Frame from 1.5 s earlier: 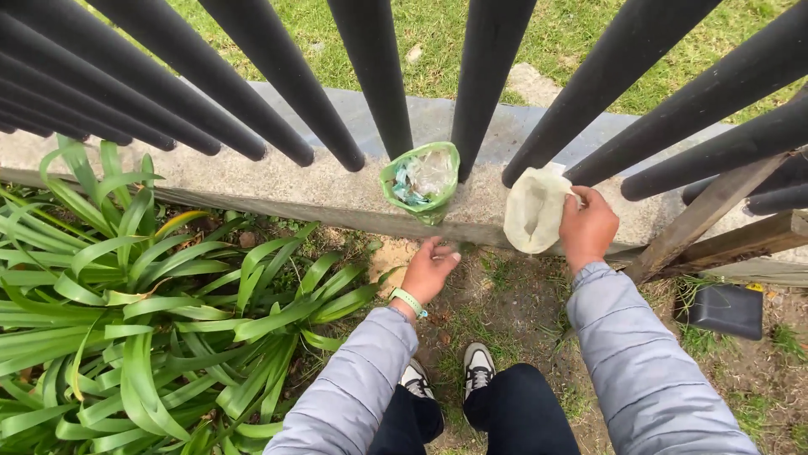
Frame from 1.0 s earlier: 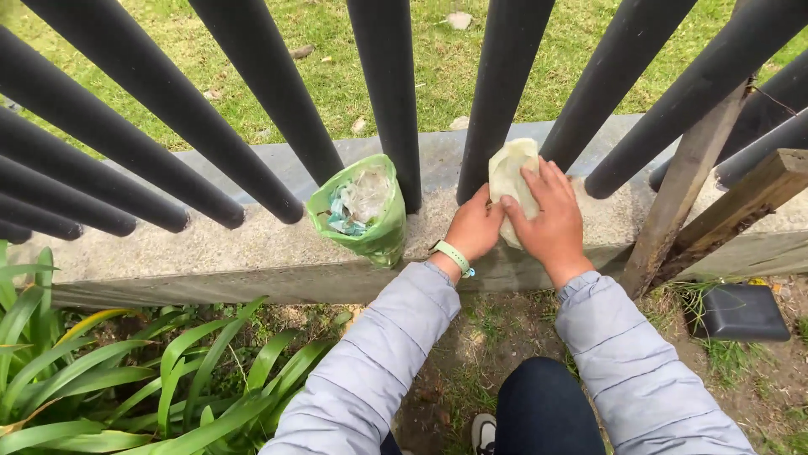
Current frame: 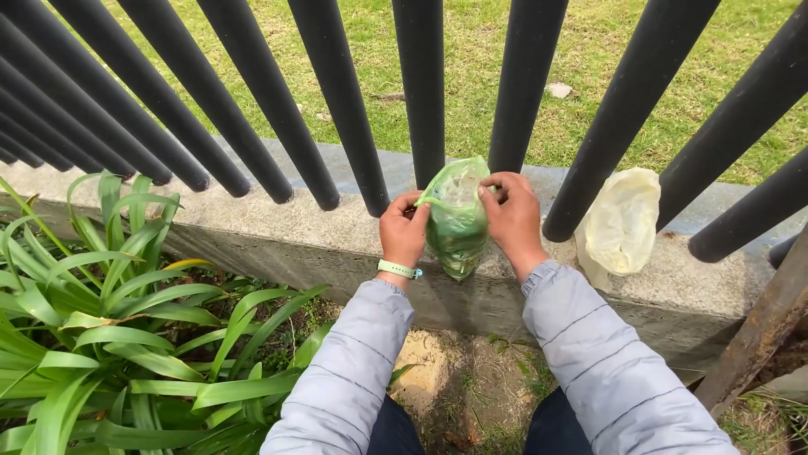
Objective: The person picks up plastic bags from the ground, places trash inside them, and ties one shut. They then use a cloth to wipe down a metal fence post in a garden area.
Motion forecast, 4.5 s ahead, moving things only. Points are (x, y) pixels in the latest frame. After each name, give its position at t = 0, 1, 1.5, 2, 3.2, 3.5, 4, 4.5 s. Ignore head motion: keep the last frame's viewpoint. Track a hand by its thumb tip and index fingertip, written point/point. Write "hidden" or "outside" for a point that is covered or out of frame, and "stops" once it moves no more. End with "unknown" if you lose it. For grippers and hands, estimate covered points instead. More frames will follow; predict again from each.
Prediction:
green plastic bag of trash: (456, 217) (456, 226) (458, 234) (461, 237) (461, 242) (459, 241) stops
left hand: (426, 203)/(424, 197) (432, 203)/(430, 202) (421, 197)/(422, 197) (451, 206)/(450, 186) (460, 212)/(460, 193) (429, 219)/(426, 212) (434, 246)/(445, 229) (447, 228)/(457, 222)
right hand: (485, 190)/(483, 183) (483, 200)/(481, 197) (489, 190)/(503, 191) (485, 201)/(489, 196) (468, 188)/(469, 189) (469, 188)/(477, 194) (483, 196)/(496, 202) (477, 202)/(483, 206)

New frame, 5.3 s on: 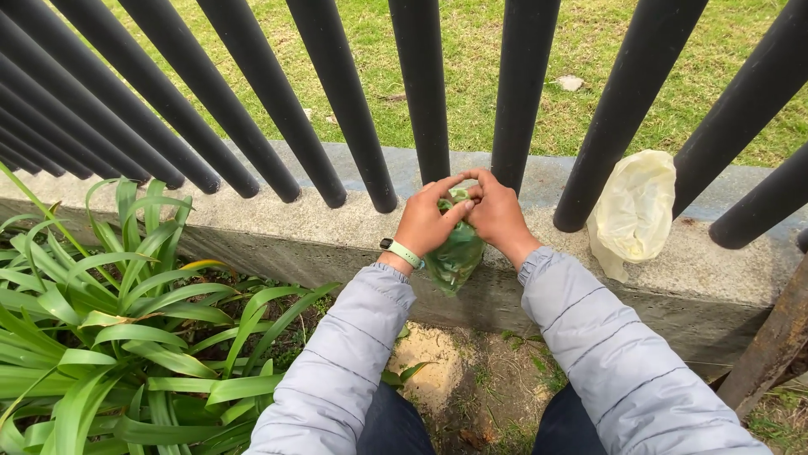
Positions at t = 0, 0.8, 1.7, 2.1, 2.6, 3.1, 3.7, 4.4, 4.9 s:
left hand: (467, 204)/(464, 177) (442, 208)/(449, 209) (450, 230)/(444, 215) (445, 227)/(447, 222) (461, 235)/(453, 217) (455, 240)/(457, 226) (454, 225)/(454, 218) (440, 218)/(448, 208) (455, 218)/(465, 221)
right hand: (464, 207)/(465, 180) (452, 199)/(452, 199) (465, 228)/(457, 222) (458, 241)/(454, 219) (470, 237)/(460, 220) (475, 237)/(461, 226) (458, 243)/(461, 226) (473, 190)/(461, 192) (459, 217)/(451, 214)

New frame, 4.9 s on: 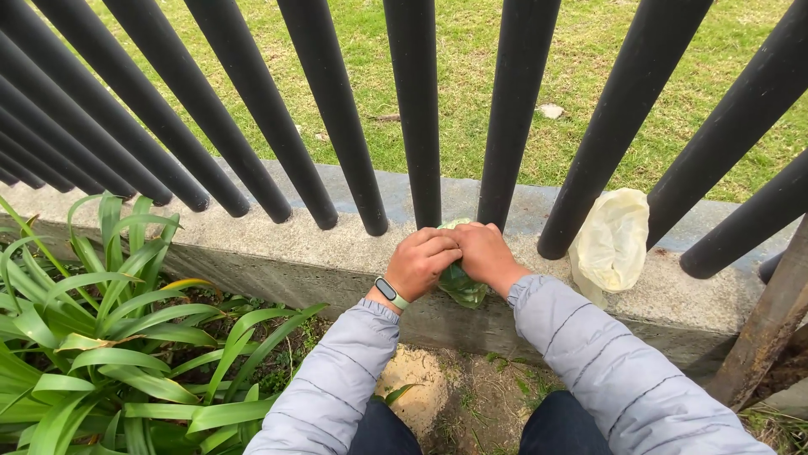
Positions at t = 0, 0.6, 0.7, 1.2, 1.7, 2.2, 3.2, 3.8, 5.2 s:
green plastic bag of trash: (462, 274) (452, 266) (452, 264) (460, 268) (460, 263) (458, 255) (454, 268) (460, 269) (454, 261)
left hand: (452, 248)/(461, 251) (437, 236)/(429, 233) (438, 240)/(433, 236) (445, 246)/(446, 242) (444, 236)/(445, 233) (430, 233)/(430, 232) (440, 237)/(436, 236) (443, 237)/(444, 236) (438, 245)/(420, 237)
right hand: (454, 244)/(446, 241) (449, 250)/(444, 242) (451, 248)/(445, 242) (458, 261)/(452, 245) (457, 226)/(455, 218) (482, 228)/(485, 226) (444, 244)/(441, 234) (453, 241)/(452, 242) (453, 235)/(460, 215)

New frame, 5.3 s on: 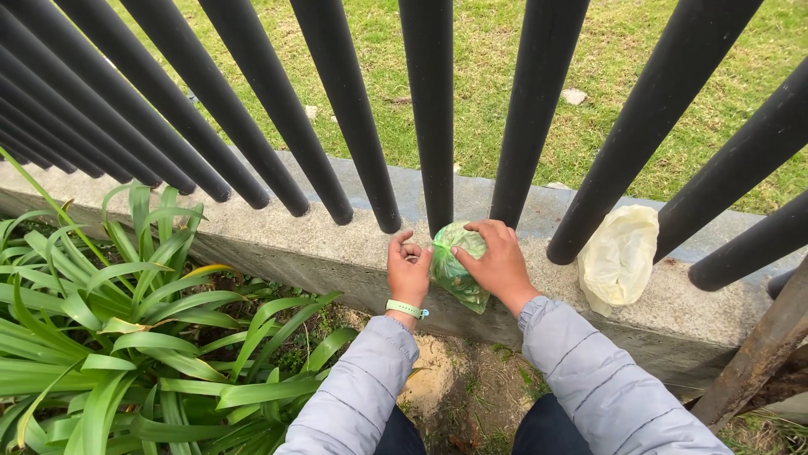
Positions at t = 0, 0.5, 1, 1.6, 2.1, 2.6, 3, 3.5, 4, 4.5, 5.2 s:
green plastic bag of trash: (460, 263) (447, 258) (467, 236) (474, 239) stops
cream plastic bag: (619, 257) (619, 257) (619, 257) (622, 245) (621, 324) outside outside outside outside outside outside
long weathered wooden stick: (755, 351) (755, 351) (755, 351) (755, 351) (755, 351) (755, 351) (755, 351) (755, 351) (755, 351) (755, 351) (744, 292)
left hand: (430, 249)/(412, 235) (423, 233)/(400, 225) (458, 237)/(432, 215) (466, 321)/(439, 306) (666, 335)/(551, 319) outside unknown
right hand: (457, 251)/(467, 229) (448, 256)/(467, 238) (478, 234)/(501, 232) (607, 259)/(610, 259) (708, 377)/(717, 394) outside unknown

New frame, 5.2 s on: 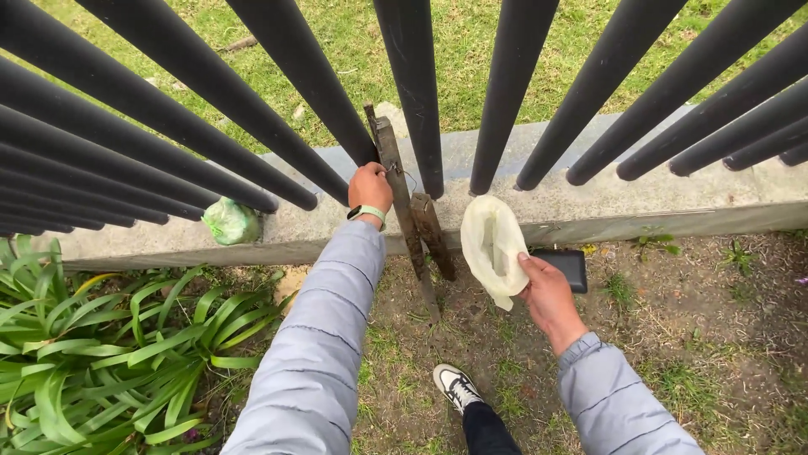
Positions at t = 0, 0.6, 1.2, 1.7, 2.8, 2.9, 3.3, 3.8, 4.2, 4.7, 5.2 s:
cream plastic bag: (494, 248) (448, 320) outside outside outside outside outside outside outside outside outside
long weathered wooden stick: (403, 205) (370, 303) (340, 442) outside outside outside outside outside outside outside outside
left hand: (379, 173)/(384, 171) (335, 338)/(339, 336) outside outside outside outside outside outside outside outside outside
right hand: (521, 254)/(514, 257) (467, 344)/(470, 330) outside outside outside outside outside outside outside outside outside

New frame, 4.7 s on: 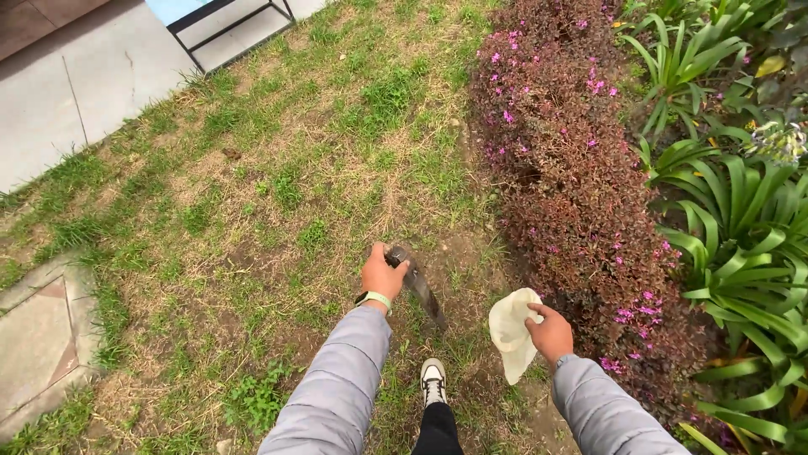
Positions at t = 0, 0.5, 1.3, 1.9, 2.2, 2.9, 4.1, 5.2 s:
cream plastic bag: (515, 330) (463, 216) (450, 97) (444, 63) (432, 46) (418, 9) outside outside
long weathered wooden stick: (418, 287) (384, 225) (389, 98) (390, 65) (383, 51) (371, 11) outside outside
left hand: (405, 261)/(390, 253) (370, 190)/(353, 183) (383, 86)/(377, 78) (391, 47)/(391, 40) (383, 24)/(383, 19) outside outside outside
right hand: (527, 322)/(529, 308) (471, 207)/(476, 199) (458, 88)/(460, 83) (451, 54)/(452, 51) (442, 36)/(444, 34) outside outside outside

